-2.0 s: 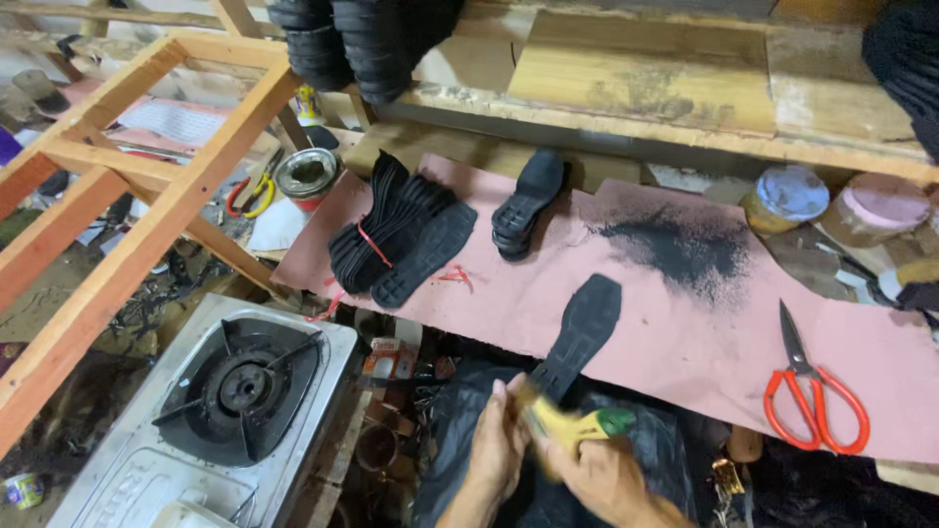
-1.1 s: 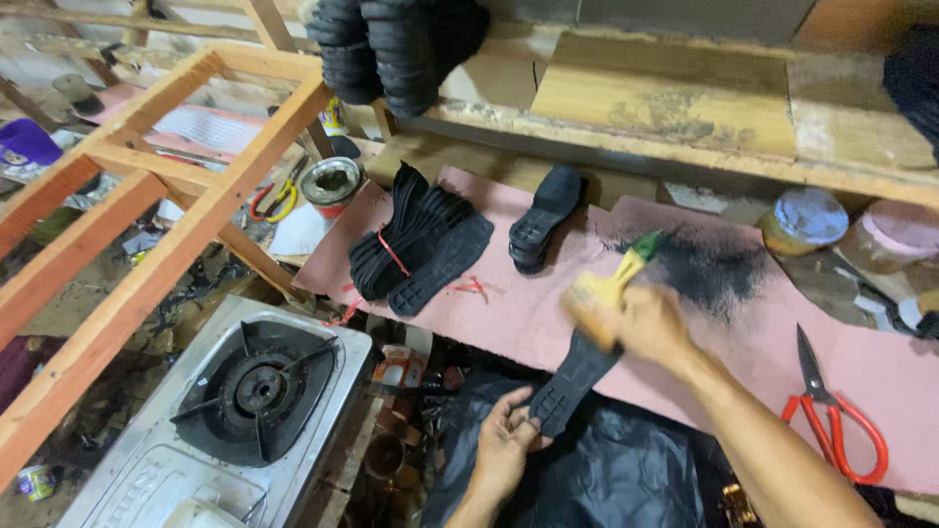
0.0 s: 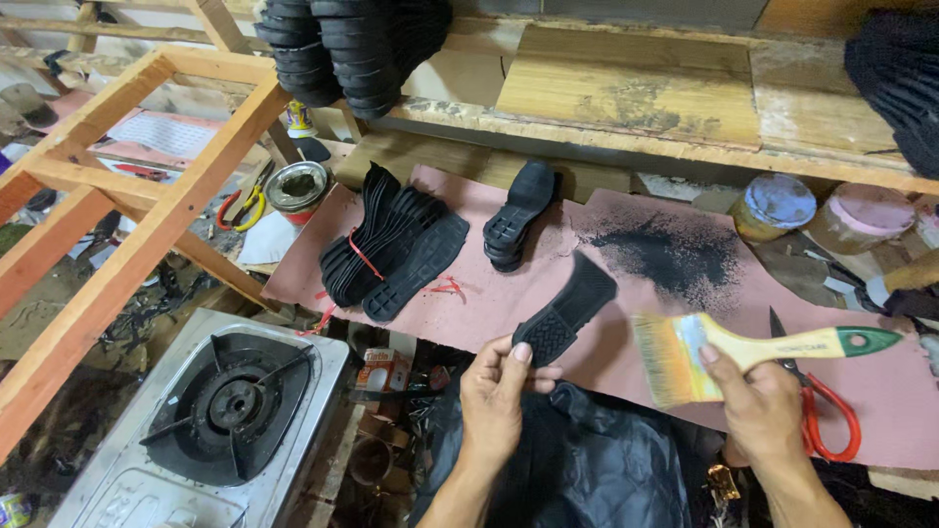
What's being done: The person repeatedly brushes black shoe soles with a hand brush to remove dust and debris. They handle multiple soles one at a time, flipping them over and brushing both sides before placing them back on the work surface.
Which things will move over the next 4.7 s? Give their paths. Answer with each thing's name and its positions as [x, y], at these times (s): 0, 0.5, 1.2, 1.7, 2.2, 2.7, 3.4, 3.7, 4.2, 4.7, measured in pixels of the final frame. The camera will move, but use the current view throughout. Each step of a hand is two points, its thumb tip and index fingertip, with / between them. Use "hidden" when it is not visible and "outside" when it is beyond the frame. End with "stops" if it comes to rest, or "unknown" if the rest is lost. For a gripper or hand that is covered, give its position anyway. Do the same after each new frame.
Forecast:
yellow paintbrush with green tip: [741, 352] [581, 364] [550, 366] [592, 281] [629, 292] [621, 255] [660, 295] stops
black shoe sole: [565, 312] [567, 323] [566, 326] [549, 350] [542, 347] [542, 356] [523, 197] stops
left hand: [523, 350]/[533, 342] [525, 393]/[515, 372] [514, 387]/[522, 374] [519, 388]/[515, 371] [502, 391]/[502, 372] [485, 406]/[496, 400] [479, 219]/[488, 229] [471, 243]/[462, 239] [401, 316]/[381, 291] [405, 314]/[390, 304]
right hand: [705, 355]/[708, 354] [576, 371]/[584, 366] [546, 383]/[549, 363] [578, 287]/[581, 290] [604, 309]/[612, 312] [606, 269]/[610, 279] [639, 294]/[646, 304] stops

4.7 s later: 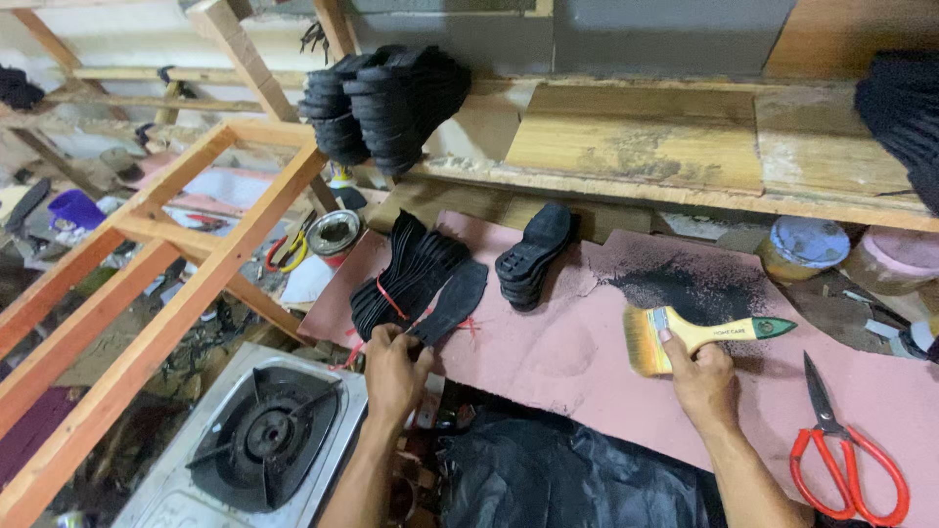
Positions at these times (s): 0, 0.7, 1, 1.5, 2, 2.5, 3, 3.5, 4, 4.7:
yellow paintbrush with green tip: [693, 336] [725, 330] [601, 368] [645, 369] [617, 461] [598, 478] [627, 444] [612, 361] [594, 496] [682, 316]
black shoe sole: [445, 311] [570, 399] [553, 431] [576, 402] [591, 392] [590, 389] [586, 384] [577, 437] [573, 403] [579, 395]
left hand: [428, 350]/[414, 340] [529, 444]/[517, 426] [519, 455]/[520, 435] [547, 440]/[549, 417] [548, 446]/[553, 425] [520, 439]/[552, 426] [511, 436]/[551, 423] [555, 474]/[556, 437] [523, 435]/[554, 427] [552, 468]/[557, 430]
right hand: [664, 336]/[675, 348] [697, 328]/[695, 332] [599, 370]/[601, 368] [618, 391]/[632, 384] [597, 468]/[613, 469] [585, 476]/[598, 471] [596, 459]/[612, 464] [609, 377]/[610, 374] [576, 527]/[572, 493] [662, 327]/[686, 342]

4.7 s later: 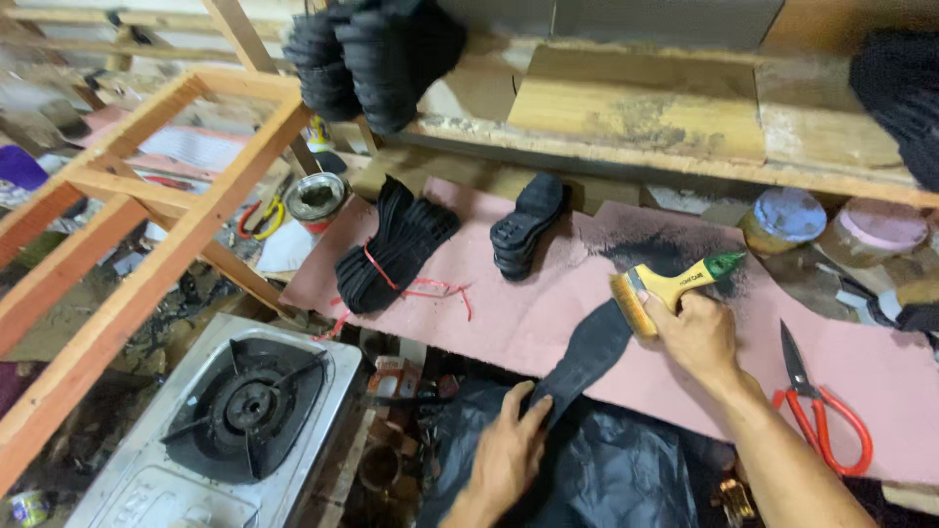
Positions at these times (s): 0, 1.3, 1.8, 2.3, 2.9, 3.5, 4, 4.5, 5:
yellow paintbrush with green tip: [666, 289] [550, 428] [659, 277] [558, 390] [687, 297] [676, 311] [685, 313] [667, 318] [664, 317]
black shoe sole: [581, 362] [576, 355] [575, 357] [571, 351] [557, 367] [520, 216] [523, 214] hidden hidden
left hand: [540, 436]/[546, 399] [492, 398]/[530, 396] [544, 434]/[543, 392] [517, 421]/[524, 404] [506, 403]/[507, 381] [485, 228]/[481, 220] [476, 293]/[467, 283] [501, 204]/[504, 228] [531, 238]/[517, 236]
right hand: [647, 300]/[669, 314] [550, 451]/[545, 430] [642, 284]/[669, 307] [563, 386]/[570, 374] [664, 295]/[670, 307] [653, 309]/[664, 333] [657, 310]/[666, 325] [647, 315]/[654, 335] [643, 316]/[652, 334]

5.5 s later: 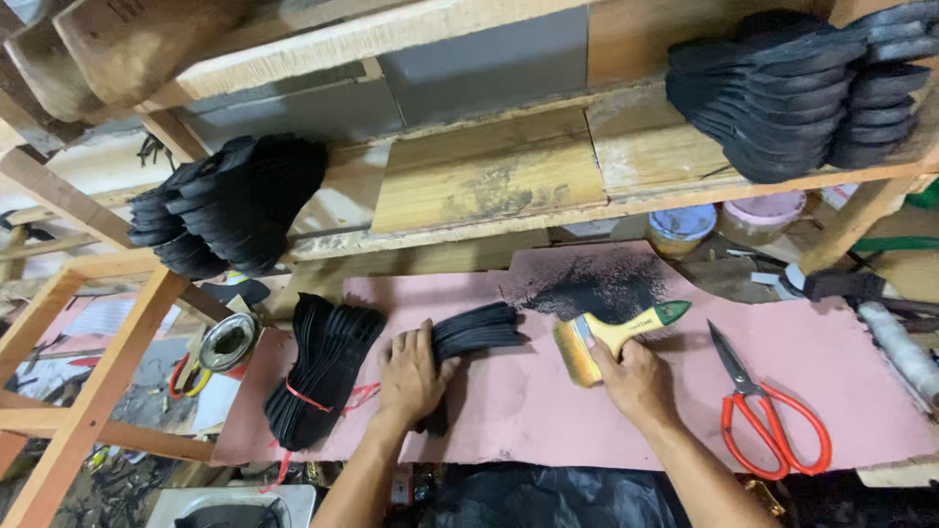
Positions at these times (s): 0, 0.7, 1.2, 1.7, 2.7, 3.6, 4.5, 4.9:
yellow paintbrush with green tip: [610, 339] [599, 340] [587, 341] [595, 344] [626, 328] [636, 324] [638, 314] [529, 413]
black shoe sole: hidden hidden hidden hidden hidden hidden [516, 410] [527, 447]
stack of black shoe soles: [461, 342] [510, 315] [627, 129] [641, 124] [667, 121] stops
left hand: [457, 362]/[424, 321] [493, 296]/[513, 290] [611, 99]/[627, 109] [604, 83]/[572, 106] [533, 413]/[535, 377] [382, 332]/[379, 300] [459, 447]/[452, 432] [498, 496]/[492, 472]
right hand: [589, 343]/[606, 358] [582, 346]/[597, 347] [572, 344]/[577, 347] [577, 346]/[578, 344] [601, 340]/[621, 349] [611, 331]/[628, 337] [631, 311]/[631, 312] [535, 416]/[541, 411]

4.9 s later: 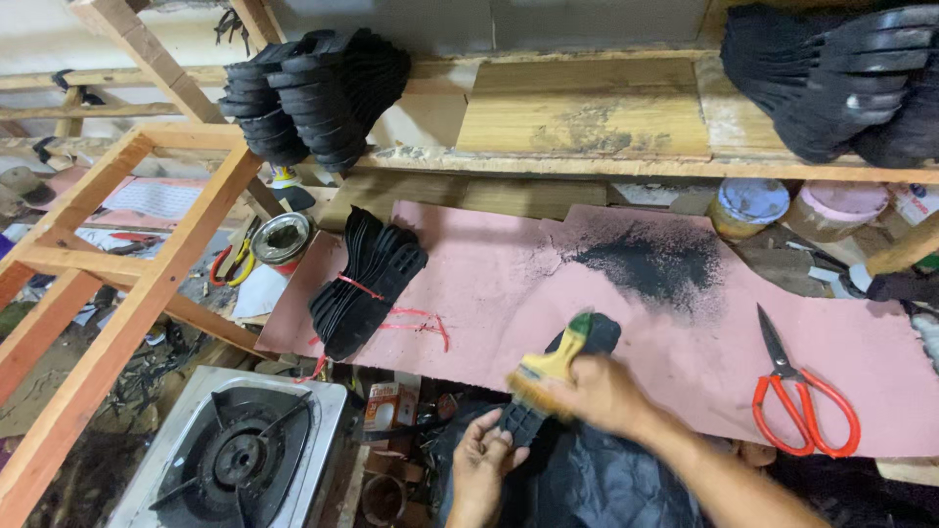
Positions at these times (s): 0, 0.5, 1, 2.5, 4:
yellow paintbrush with green tip: [553, 364] [623, 351] [588, 451] [558, 378] [716, 298]
black shoe sole: [540, 396] [558, 367] [569, 364] [569, 372] [554, 350]
left hand: [506, 434]/[501, 412] [523, 434]/[521, 412] [524, 437]/[524, 411] [533, 436]/[525, 405] [526, 398]/[527, 383]
right hand: [560, 367]/[564, 364] [597, 362]/[617, 382] [565, 448]/[576, 446] [563, 393]/[584, 388] [685, 309]/[698, 321]

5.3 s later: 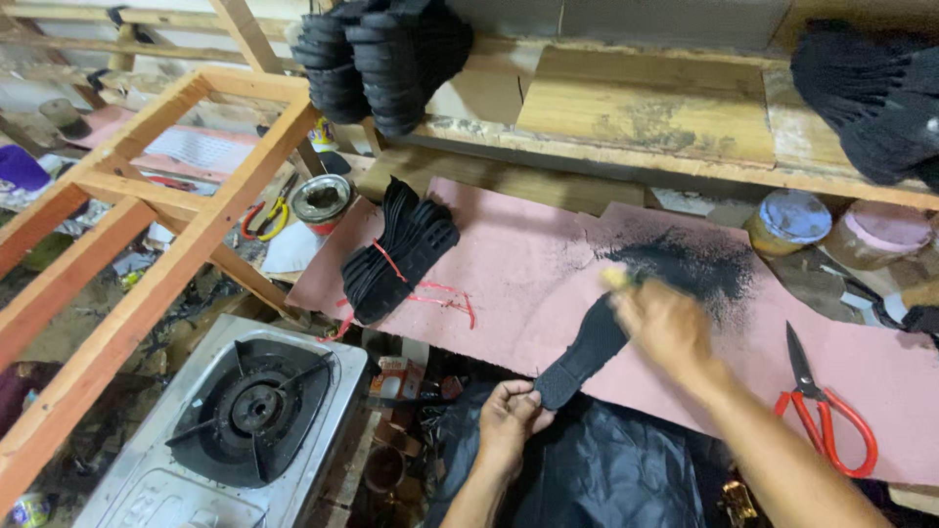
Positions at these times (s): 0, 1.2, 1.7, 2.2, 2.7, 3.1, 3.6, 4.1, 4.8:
yellow paintbrush with green tip: [622, 282] [667, 313] [556, 349] [673, 306] [495, 322] [671, 257] [683, 316] [678, 322] [662, 324]
black shoe sole: [584, 352] [541, 335] [559, 352] [527, 324] [456, 267] [429, 290] [486, 265] stops
left hand: [534, 392]/[532, 387] [501, 366]/[508, 354] [515, 399]/[525, 386] [494, 358]/[497, 335] [432, 304]/[430, 279] [406, 328]/[405, 299] [462, 300]/[466, 292] [430, 283]/[418, 260] [454, 253]/[449, 242]
right hand: [616, 302]/[635, 300] [639, 329]/[641, 326] [561, 354]/[569, 359] [649, 309]/[653, 323] [489, 337]/[492, 333] [650, 269]/[664, 275] [659, 319]/[661, 327] [651, 324]/[656, 338] [641, 326]/[649, 345]

